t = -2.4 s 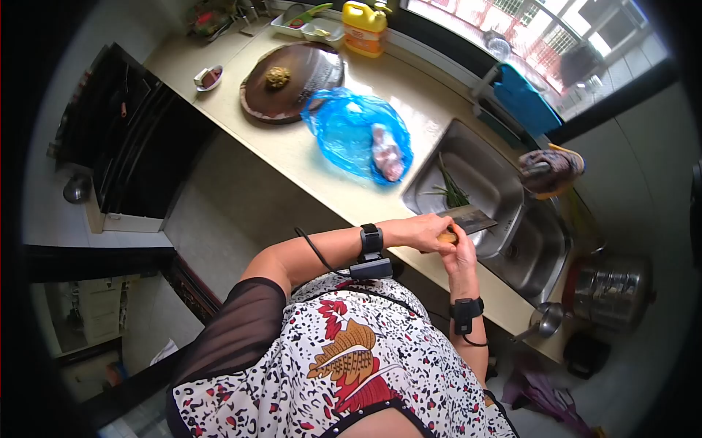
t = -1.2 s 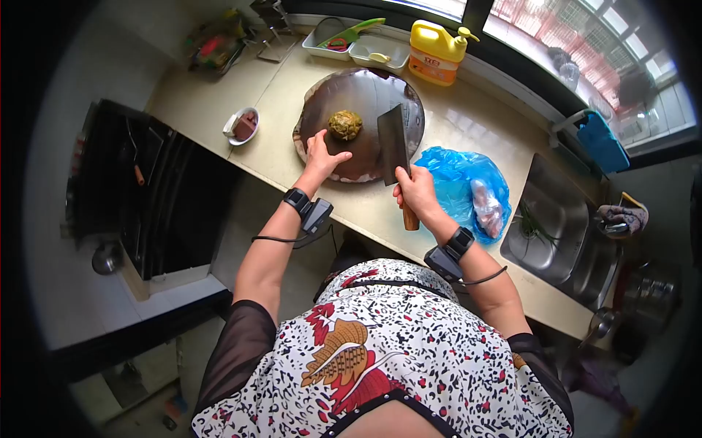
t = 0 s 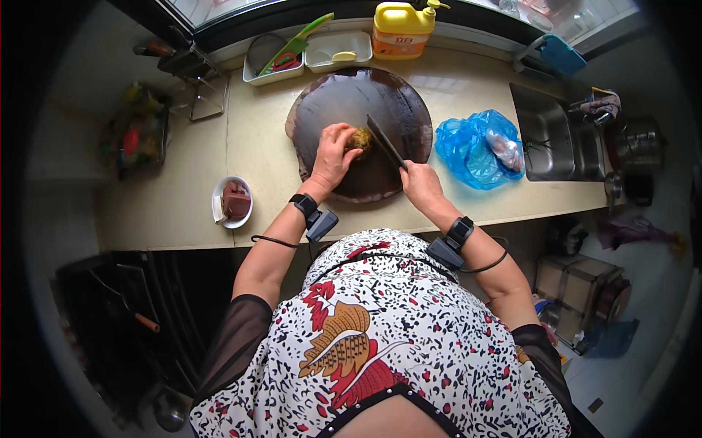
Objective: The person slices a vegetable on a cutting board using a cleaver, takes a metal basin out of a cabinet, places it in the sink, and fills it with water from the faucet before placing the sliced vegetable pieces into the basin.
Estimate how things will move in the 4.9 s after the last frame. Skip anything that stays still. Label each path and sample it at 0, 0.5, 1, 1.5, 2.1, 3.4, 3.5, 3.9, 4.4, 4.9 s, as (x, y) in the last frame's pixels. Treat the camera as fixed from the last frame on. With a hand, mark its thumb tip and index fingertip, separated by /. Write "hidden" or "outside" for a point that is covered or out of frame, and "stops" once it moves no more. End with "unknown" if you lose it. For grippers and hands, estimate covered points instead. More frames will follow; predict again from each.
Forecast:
cleaver with wooden handle: (387, 143) (374, 143) (362, 120) (366, 131) (359, 129) (350, 124) (354, 124) (364, 130) (352, 125) (336, 119)
yellow-green pickled vegetable head: (358, 141) (359, 140) (358, 136) (358, 139) (356, 140) (351, 137) (350, 136) (349, 135) (347, 136) (343, 136)
right hand: (402, 169)/(405, 171) (399, 167)/(400, 169) (386, 145)/(387, 148) (388, 153)/(391, 155) (387, 153)/(388, 157) (375, 146)/(378, 148) (375, 144)/(380, 146) (386, 151)/(395, 151) (384, 151)/(386, 149) (361, 142)/(365, 143)

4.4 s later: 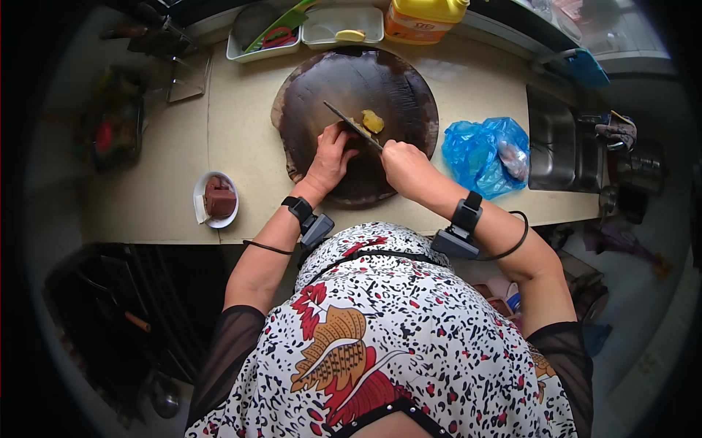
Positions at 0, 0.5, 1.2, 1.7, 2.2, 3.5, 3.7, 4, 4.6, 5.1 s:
cleaver with wooden handle: (356, 127) (338, 118) (364, 118) (366, 131) (378, 132) (384, 140) (384, 139) (384, 139) (377, 140) (372, 138)
yellow-green pickled vegetable head: (348, 134) (344, 135) (353, 139) (352, 146) (352, 144) (314, 110) stops
left hand: (353, 152)/(354, 134) (352, 150)/(353, 134) (353, 152)/(353, 139) (357, 163)/(352, 142) (357, 158)/(352, 136) (341, 130)/(348, 118) (345, 128)/(350, 124) (344, 129)/(344, 127) stops
right hand: (393, 162)/(394, 160) (366, 148)/(370, 148) (380, 141)/(388, 151) (389, 158)/(392, 160) (390, 155)/(398, 162) (396, 157)/(406, 172) (397, 159)/(406, 173) (398, 159)/(406, 172) (389, 164)/(396, 175) (386, 164)/(391, 173)

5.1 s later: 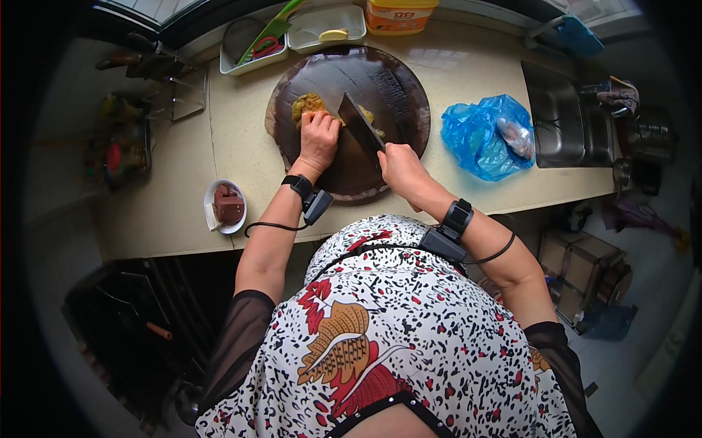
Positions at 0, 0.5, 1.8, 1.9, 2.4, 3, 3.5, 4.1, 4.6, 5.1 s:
cleaver with wooden handle: (364, 130) (356, 121) (366, 133) (366, 135) (337, 140) (314, 136) (319, 137) (364, 156) (376, 142) (376, 141)
yellow-green pickled vegetable head: (309, 108) (308, 106) (310, 109) (309, 110) (308, 111) (316, 117) (316, 116) (320, 125) (311, 115) (301, 109)
left hand: (338, 126)/(338, 123) (333, 126)/(333, 122) (313, 133)/(310, 133) (309, 138)/(308, 133) (302, 142)/(299, 142) (313, 148)/(313, 149) (307, 144)/(302, 140) (291, 137)/(295, 130) (327, 131)/(301, 113) (304, 117)/(296, 108)
right hand: (380, 154)/(388, 163) (373, 141)/(381, 151) (384, 153)/(393, 158) (384, 155)/(393, 160) (363, 158)/(372, 158) (347, 153)/(350, 154) (345, 155)/(354, 156) (391, 174)/(401, 174) (395, 159)/(405, 169) (396, 159)/(406, 170)

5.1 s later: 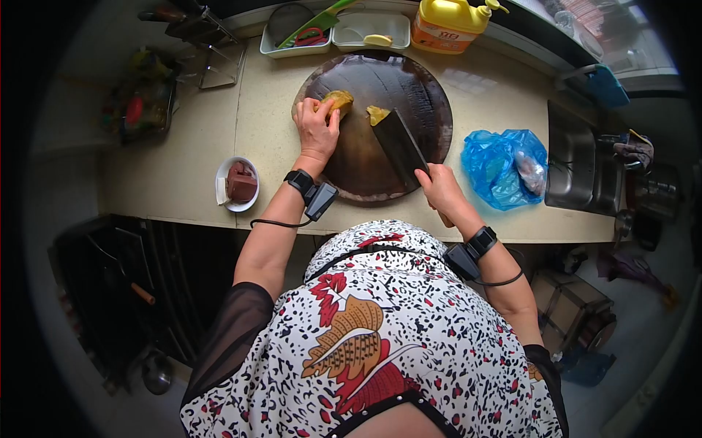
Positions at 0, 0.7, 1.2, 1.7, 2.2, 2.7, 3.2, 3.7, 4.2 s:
yellow-green pickled vegetable head: (336, 104) (344, 114) (345, 119) (345, 118) (346, 115) (347, 115) (343, 117) (342, 118) (326, 104)
left hand: (337, 113)/(331, 103) (342, 118)/(340, 116) (343, 118)/(334, 107) (331, 112)/(331, 106) (355, 114)/(336, 99) (358, 121)/(333, 107) (341, 111)/(333, 109) (346, 138)/(318, 116) (330, 117)/(318, 109)

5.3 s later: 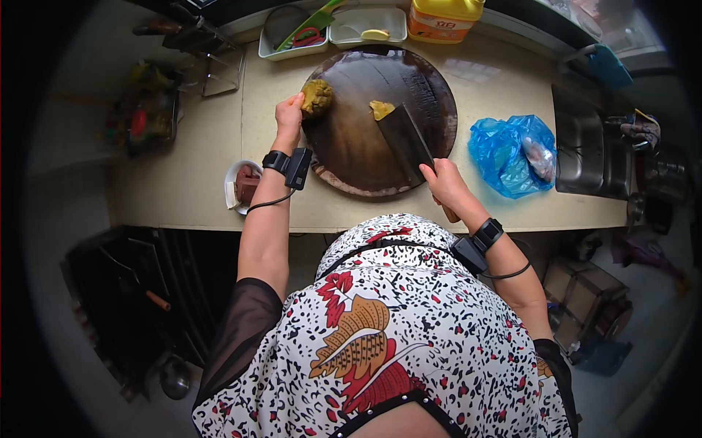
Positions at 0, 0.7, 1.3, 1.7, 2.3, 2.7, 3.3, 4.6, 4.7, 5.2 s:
cleaver with wooden handle: (406, 147) (403, 141) (399, 138) (398, 138) (398, 140) (399, 140) (399, 139) (397, 142) (396, 138) (394, 129)
yellow-green pickled vegetable head: (316, 99) (314, 96) (347, 116) stops
left hand: (302, 93)/(308, 96) (307, 91)/(308, 97) (339, 118)/(339, 117) (351, 113)/(336, 99) (341, 117)/(346, 118) (342, 122)/(346, 117) (345, 124)/(341, 117) (304, 165)/(310, 146) (294, 179)/(302, 164) (333, 295)/(335, 290)
right hand: (421, 165)/(434, 180) (423, 161)/(428, 167) (417, 158)/(424, 166) (416, 159)/(425, 166) (417, 159)/(426, 168) (416, 160)/(426, 169) (416, 160)/(425, 169) (409, 160)/(422, 172) (411, 156)/(425, 167) (408, 136)/(428, 142)

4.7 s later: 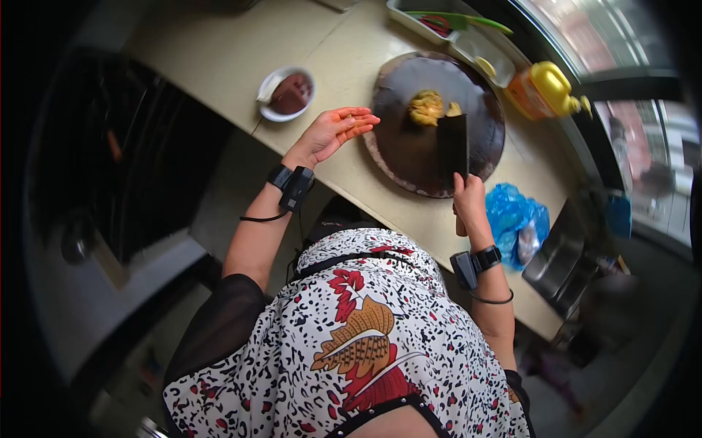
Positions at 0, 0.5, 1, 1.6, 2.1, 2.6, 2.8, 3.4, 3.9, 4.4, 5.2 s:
cleaver with wooden handle: (453, 151) (454, 143) (457, 141) (460, 139) (456, 147) (446, 144) (454, 146) (471, 146) (460, 145) (452, 141) (438, 108)
yellow-green pickled vegetable head: (426, 107) (426, 107) (426, 107) (426, 107) (426, 107) (426, 104) (426, 105) (441, 133) (440, 134) (429, 134) (428, 130)
left hand: (356, 117)/(368, 111) (284, 253)/(289, 249) (300, 309)/(300, 307) (277, 334)/(281, 329) (283, 241)/(289, 235) (425, 111)/(413, 82) (428, 114)/(420, 84) (435, 148)/(448, 127) (432, 148)/(444, 135) (431, 142)/(441, 128) (428, 142)/(439, 129)
right hand: (455, 173)/(459, 189) (460, 156)/(471, 172) (461, 148)/(471, 161) (456, 144)/(467, 158) (459, 157)/(466, 169) (448, 179)/(448, 186) (456, 178)/(454, 185) (470, 172)/(469, 185) (468, 181)/(471, 186) (465, 185)/(466, 184) (447, 148)/(445, 147)

